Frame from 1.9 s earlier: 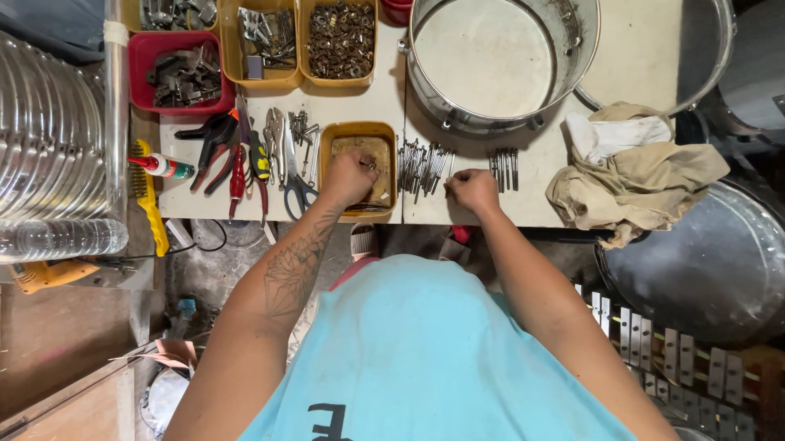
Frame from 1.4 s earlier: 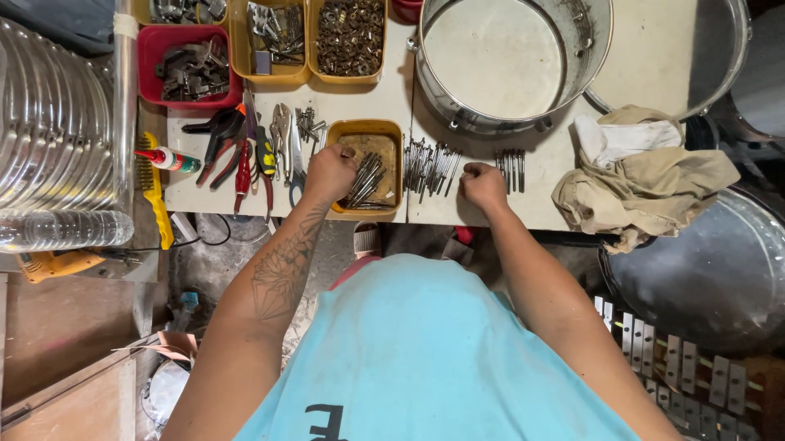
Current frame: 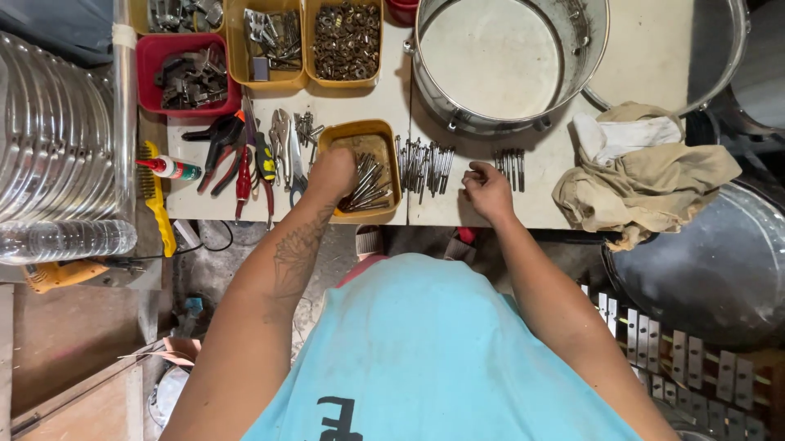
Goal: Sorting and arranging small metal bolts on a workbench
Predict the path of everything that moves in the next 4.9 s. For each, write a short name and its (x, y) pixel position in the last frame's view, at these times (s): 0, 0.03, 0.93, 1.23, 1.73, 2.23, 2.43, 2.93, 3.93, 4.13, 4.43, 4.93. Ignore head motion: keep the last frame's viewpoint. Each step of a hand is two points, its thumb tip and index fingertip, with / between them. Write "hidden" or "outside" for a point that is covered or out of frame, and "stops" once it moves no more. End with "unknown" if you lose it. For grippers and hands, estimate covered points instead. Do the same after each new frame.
long steel bolt: hidden hidden (410, 183) (445, 177) (446, 176) (446, 176) (446, 176) hidden hidden hidden hidden hidden
long steel bolt: hidden hidden hidden hidden hidden hidden hidden (356, 165) (418, 173) (415, 166) (392, 143) (431, 174)
long steel bolt: hidden hidden hidden hidden hidden hidden hidden (360, 167) (422, 177) (421, 174) (436, 175) (435, 175)
left hand: (349, 170)/(349, 174) (349, 171)/(349, 176) (411, 185)/(405, 177) (378, 161)/(375, 159) (358, 169)/(362, 160) (356, 165)/(357, 172) (363, 166)/(359, 172) (345, 142)/(345, 137) (402, 147)/(401, 139) (394, 143)/(395, 135) (382, 138)/(381, 129) (434, 222)/(445, 202)
right hand: (465, 179)/(470, 166) (465, 180)/(470, 166) (415, 175)/(416, 171) (440, 164)/(446, 165) (442, 172)/(446, 173) (470, 181)/(474, 182) (466, 181)/(471, 182) (427, 169)/(430, 164) (431, 169)/(429, 165) (435, 170)/(434, 167) stops

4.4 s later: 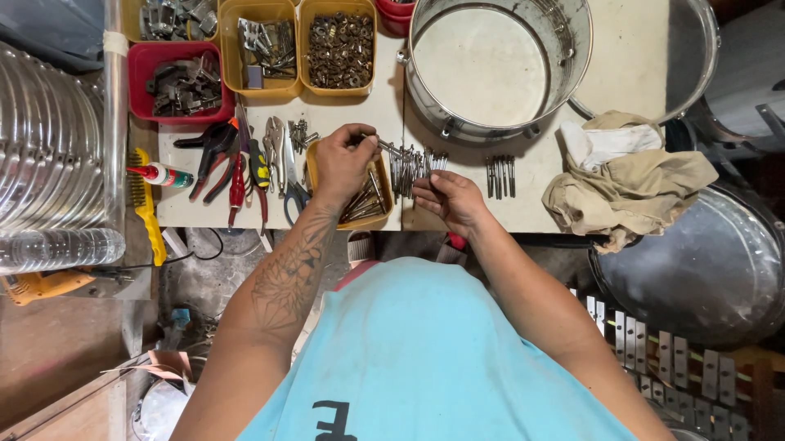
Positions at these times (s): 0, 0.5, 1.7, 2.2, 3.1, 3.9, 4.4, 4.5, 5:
long steel bolt: (385, 147) (424, 178) (422, 186) (424, 188) (431, 195) (517, 170) stops
long steel bolt: (428, 179) (427, 180) (425, 188) (427, 190) (431, 200) (444, 191) (450, 186) stops
left hand: (376, 143)/(374, 133) (428, 225)/(438, 205) (426, 218)/(424, 206) (423, 211)/(420, 199) (398, 176)/(395, 171) (369, 196)/(365, 189) (373, 193)/(367, 185) (373, 191)/(369, 183) (385, 183)/(381, 174)
right hand: (432, 177)/(430, 173) (431, 177)/(425, 174) (423, 181)/(426, 178) (424, 187)/(426, 184) (429, 186)/(428, 187) (445, 186)/(453, 188) (454, 189)/(460, 182) (454, 188)/(459, 182) (465, 197)/(456, 184)

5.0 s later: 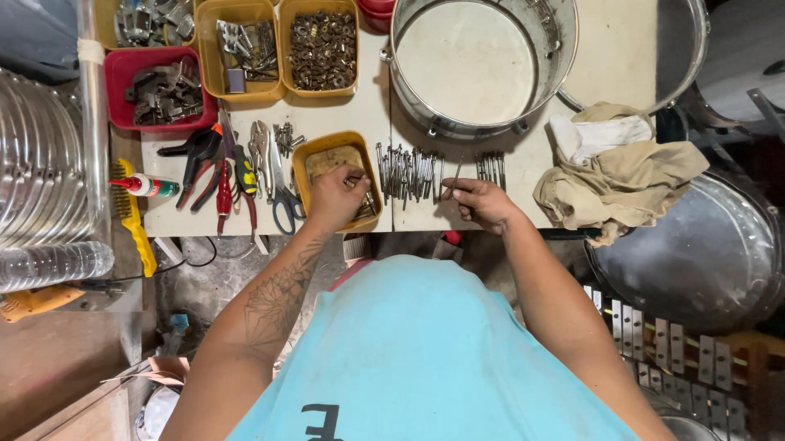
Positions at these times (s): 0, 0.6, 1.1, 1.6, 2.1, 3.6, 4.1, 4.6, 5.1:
left hand: (372, 185)/(368, 177) (370, 186)/(365, 177) (349, 176)/(343, 171) (297, 176)/(292, 173) (335, 179)/(337, 185) (373, 168)/(369, 151) (364, 164)/(357, 147) (376, 172)/(370, 156) (390, 165)/(388, 147)
right hand: (454, 196)/(446, 183) (516, 180)/(518, 176) (481, 181)/(486, 181) (434, 186)/(444, 188) (430, 187)/(440, 185) (400, 186)/(400, 174) (411, 191)/(416, 184) (404, 182)/(402, 182) (407, 183)/(407, 182)

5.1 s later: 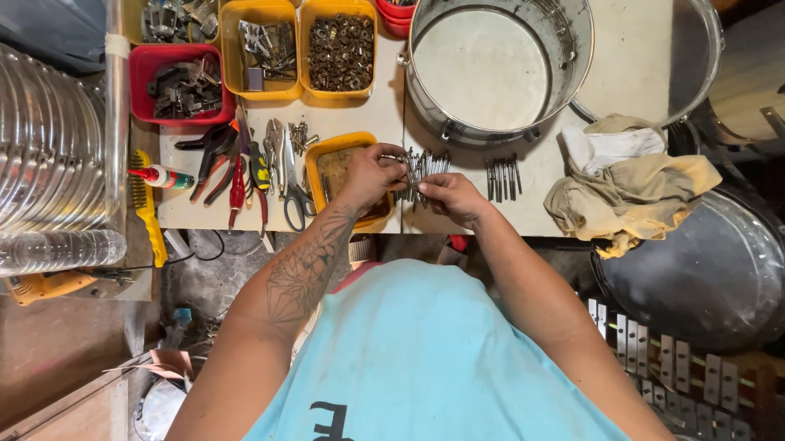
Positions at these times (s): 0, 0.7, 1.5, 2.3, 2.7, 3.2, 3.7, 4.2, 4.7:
long steel bolt: (415, 191) (420, 183) (521, 174) stops
left hand: (404, 168)/(402, 150) (393, 165)/(389, 151) (416, 194)/(416, 185) (346, 188)/(344, 183) (358, 182)/(359, 178) (359, 178)/(359, 169) (347, 178)/(345, 168) (355, 182)/(349, 166) (379, 154)/(366, 133)
right hand: (419, 186)/(419, 186) (418, 178)/(421, 180) (489, 199)/(492, 200) (524, 183)/(530, 182) (522, 187)/(527, 186) (491, 187)/(494, 181) (480, 195)/(485, 188) (482, 202)/(486, 193) (409, 191)/(411, 183)

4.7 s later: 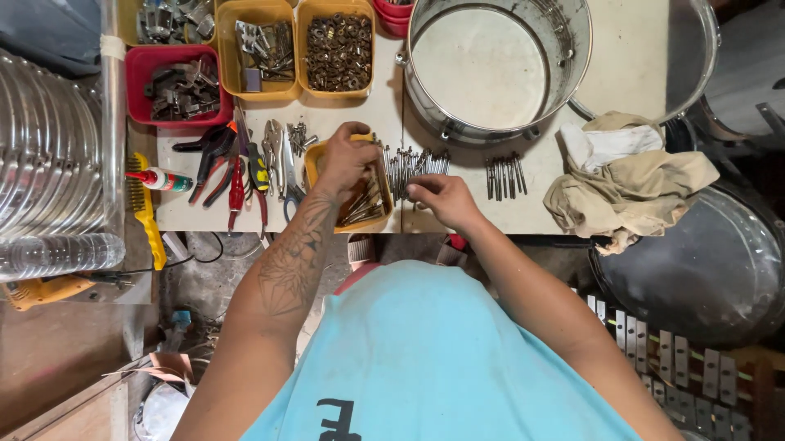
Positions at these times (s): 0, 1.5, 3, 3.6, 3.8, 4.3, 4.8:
long steel bolt: (374, 145) (447, 188) (484, 174) stops
short steel bolt: hidden (391, 153) (408, 172) (310, 144) stops
left hand: (378, 152)/(365, 131) (400, 165)/(387, 148) (421, 191)/(416, 171) (322, 151)/(316, 145) (327, 156)/(324, 150) (346, 173)/(341, 167) (356, 176)/(344, 169)
right hand: (409, 189)/(411, 181) (446, 192)/(450, 190) (481, 192)/(487, 194) (527, 193)/(530, 198) (511, 193)/(515, 197) (486, 198)/(491, 200) (465, 203)/(467, 201)

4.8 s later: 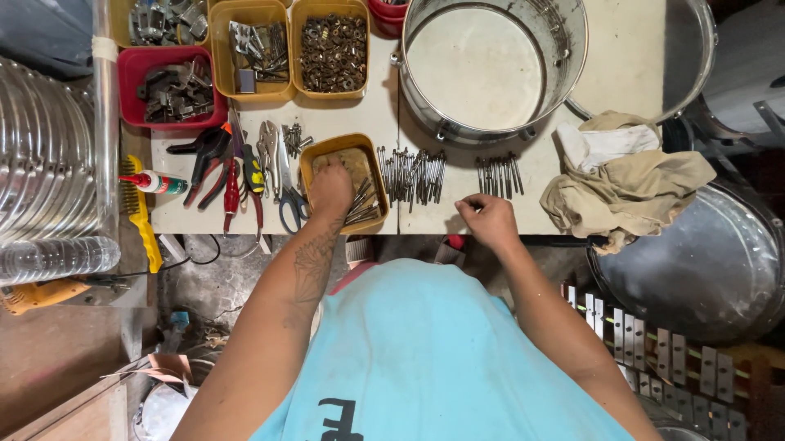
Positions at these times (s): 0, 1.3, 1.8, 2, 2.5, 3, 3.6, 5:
long steel bolt: hidden (396, 170) (405, 176) (403, 177) (390, 185) (433, 197) (474, 182) (479, 182)
left hand: (352, 178)/(340, 171) (399, 171)/(396, 158) (396, 179)/(403, 168) (404, 179)/(403, 163) (390, 178)/(381, 162) (435, 199)/(432, 185) (487, 194)/(481, 188) (401, 204)/(396, 191)
right hand: (461, 205)/(463, 203) (434, 185)/(431, 186) (442, 188)/(435, 186) (441, 189)/(437, 187) (438, 184)/(439, 183) (510, 193)/(511, 195) (536, 235)/(537, 234) (481, 209)/(489, 210)

